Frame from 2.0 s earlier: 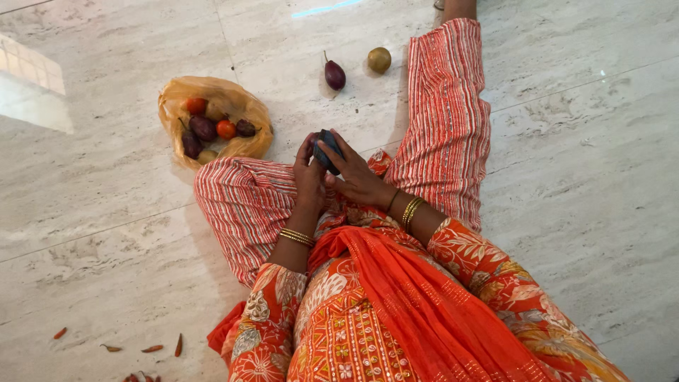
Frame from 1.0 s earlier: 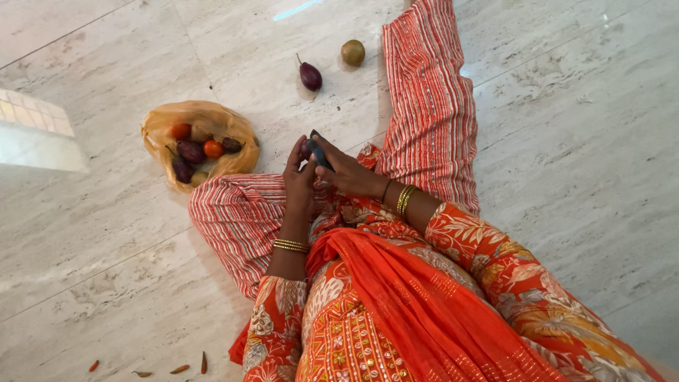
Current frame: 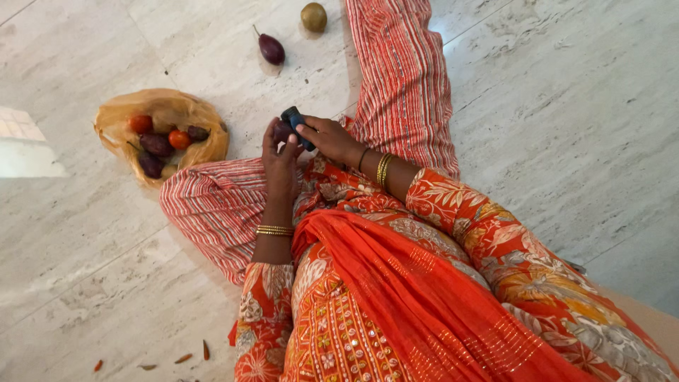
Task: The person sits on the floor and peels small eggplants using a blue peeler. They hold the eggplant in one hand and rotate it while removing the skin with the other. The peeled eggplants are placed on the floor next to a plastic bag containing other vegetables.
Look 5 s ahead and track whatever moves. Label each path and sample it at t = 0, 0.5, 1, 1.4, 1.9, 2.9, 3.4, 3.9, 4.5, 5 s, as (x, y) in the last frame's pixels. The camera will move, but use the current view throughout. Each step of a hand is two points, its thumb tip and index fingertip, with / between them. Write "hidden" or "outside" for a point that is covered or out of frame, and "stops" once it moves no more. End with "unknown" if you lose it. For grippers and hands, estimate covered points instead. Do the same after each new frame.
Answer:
small purple eggplant: (283, 129) (282, 126) (285, 143) (280, 135) (286, 134) (285, 124) (281, 128) (255, 137) (244, 151) (251, 149)
small blue and black cloth: (298, 126) (291, 119) (287, 131) (285, 126) (289, 127) (291, 122) (286, 124) (266, 118) (230, 142) (230, 145)
left hand: (293, 138)/(278, 122) (289, 133)/(279, 118) (284, 139)/(282, 129) (274, 131)/(276, 120) (269, 132)/(283, 127) (274, 122)/(282, 109) (268, 129)/(280, 116) (263, 153)/(248, 128) (262, 161)/(232, 147) (258, 158)/(243, 144)
right hand: (298, 128)/(294, 121) (306, 126)/(296, 109) (296, 134)/(288, 116) (290, 131)/(283, 109) (301, 132)/(288, 112) (284, 137)/(283, 103) (283, 138)/(285, 107) (277, 115)/(268, 127) (241, 149)/(227, 131) (247, 151)/(227, 140)

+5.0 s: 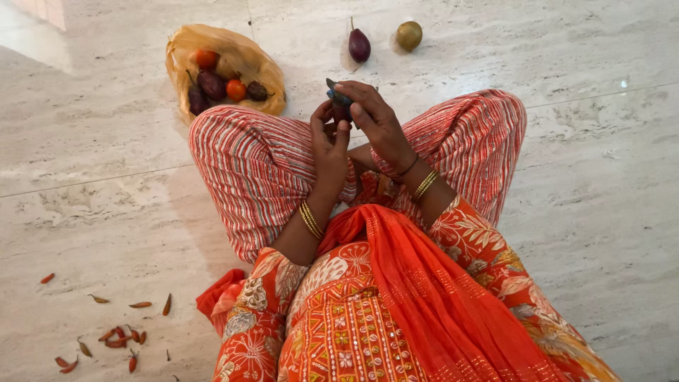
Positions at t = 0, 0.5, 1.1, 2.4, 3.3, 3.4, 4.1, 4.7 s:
small purple eggplant: (341, 110) (348, 116) (339, 123) (346, 113) (339, 108) (332, 108) (326, 110) (341, 112)
small blue and black cloth: (338, 95) (346, 96) (340, 102) (353, 100) (343, 92) stops
left hand: (345, 121)/(334, 104) (331, 118)/(341, 111) (331, 117)/(343, 117) (331, 113)/(343, 110) (332, 115)/(330, 101) (327, 114)/(321, 99) (321, 115)/(318, 104) (326, 114)/(330, 100)
right hand: (353, 106)/(337, 90) (367, 92)/(347, 94) (343, 106)/(332, 113) (376, 83)/(341, 87) (356, 95)/(338, 91) (350, 102)/(339, 91) (344, 108)/(336, 89) (353, 96)/(336, 102)

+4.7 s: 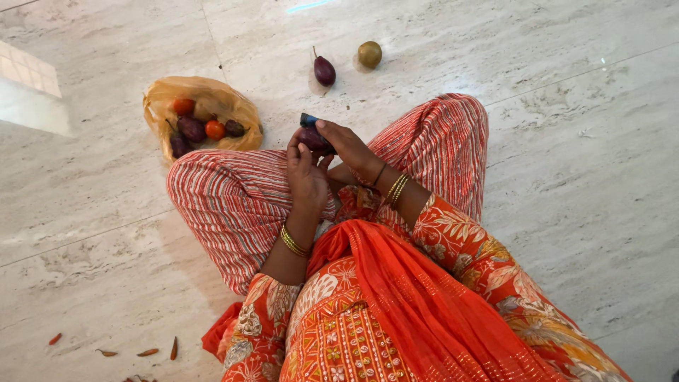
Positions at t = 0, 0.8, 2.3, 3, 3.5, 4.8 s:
small purple eggplant: (314, 139) (314, 133) (307, 174) (308, 174) (308, 172) (308, 124)
small blue and black cloth: (310, 122) (323, 126) (314, 161) (315, 161) hidden (320, 111)
left hand: (299, 142)/(302, 129) (312, 147)/(302, 126) (152, 257)/(229, 177) (199, 305)/(310, 215) (211, 225)/(326, 178) (302, 116)/(308, 108)
right hand: (321, 123)/(308, 130) (310, 143)/(310, 124) (299, 158)/(306, 170) (300, 157)/(308, 173) (301, 160)/(302, 167) (312, 153)/(313, 115)

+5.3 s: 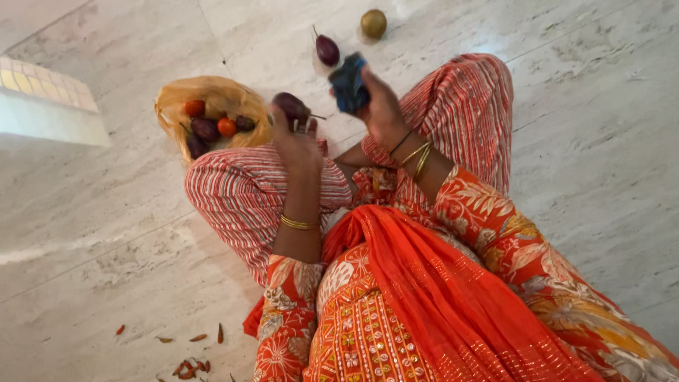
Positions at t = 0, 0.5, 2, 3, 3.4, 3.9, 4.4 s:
small purple eggplant: (291, 107) (311, 121) (327, 109) (331, 108) (313, 117) stops
small blue and black cloth: (349, 84) (316, 111) (325, 95) (330, 94) (315, 107) (318, 100) (310, 107)
left hand: (271, 111)/(287, 105) (302, 114)/(307, 113) (336, 116)/(323, 98) (332, 116)/(314, 103) (307, 111)/(310, 107) (303, 114)/(311, 110) (309, 114)/(319, 108)
right hand: (369, 70)/(348, 70) (316, 124)/(314, 93) (338, 95)/(324, 90) (341, 92)/(329, 87) (315, 118)/(311, 92) (323, 108)/(317, 91) (317, 117)/(307, 92)

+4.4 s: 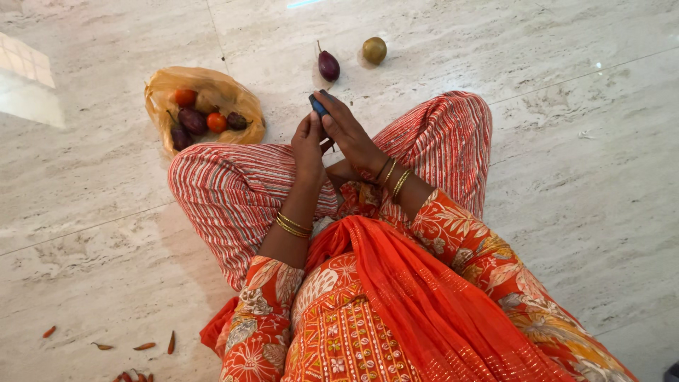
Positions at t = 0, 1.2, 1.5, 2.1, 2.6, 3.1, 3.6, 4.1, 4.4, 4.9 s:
small purple eggplant: (320, 120) (320, 108) (305, 122) (317, 112) (305, 117) (325, 112) (318, 125) (317, 115) (309, 123) (316, 121)
small blue and black cloth: (319, 107) (331, 113) (315, 119) (327, 114) (313, 116) (334, 112) (320, 114) (327, 114) (319, 120) (325, 121)
left hand: (313, 115)/(321, 112) (322, 118)/(312, 104) (303, 119)/(303, 108) (308, 114)/(313, 104) (293, 113)/(300, 104) (314, 112)/(320, 102) (312, 118)/(313, 119) (310, 119)/(309, 112) (299, 118)/(307, 111) (306, 120)/(306, 110)
right hand: (326, 118)/(317, 93) (332, 111)/(324, 100) (317, 134)/(315, 99) (330, 110)/(318, 106) (313, 129)/(315, 98) (340, 104)/(326, 105) (322, 122)/(325, 106) (331, 110)/(326, 105) (321, 123)/(323, 109) (327, 115)/(322, 114)

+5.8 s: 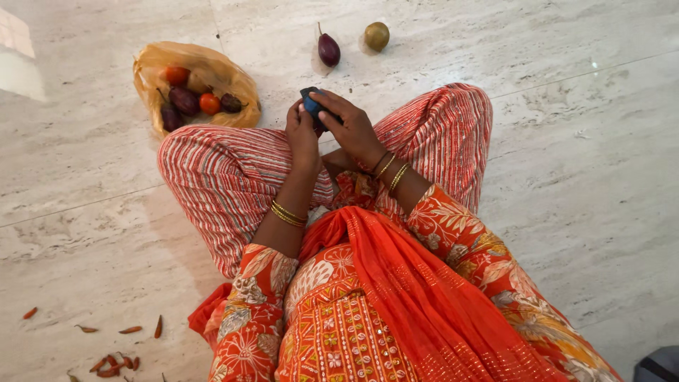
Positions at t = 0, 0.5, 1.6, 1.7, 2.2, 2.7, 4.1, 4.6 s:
small purple eggplant: (308, 112) (315, 110) (303, 111) (311, 110) (310, 114) (328, 110) (317, 116) (324, 109)
small blue and black cloth: (314, 106) (323, 104) (311, 106) (318, 102) (317, 105) (334, 107) (326, 112) (333, 104)
left hand: (304, 106)/(309, 98) (313, 106)/(314, 100) (300, 103)/(304, 97) (311, 103)/(314, 96) (312, 111)/(309, 100) (330, 113)/(329, 103) (321, 110)/(313, 106) (331, 111)/(321, 100)
right hand: (322, 114)/(315, 93) (332, 109)/(323, 91) (321, 117)/(313, 91) (327, 111)/(321, 88) (327, 114)/(318, 94) (340, 101)/(330, 93) (334, 113)/(327, 98) (340, 101)/(331, 91)

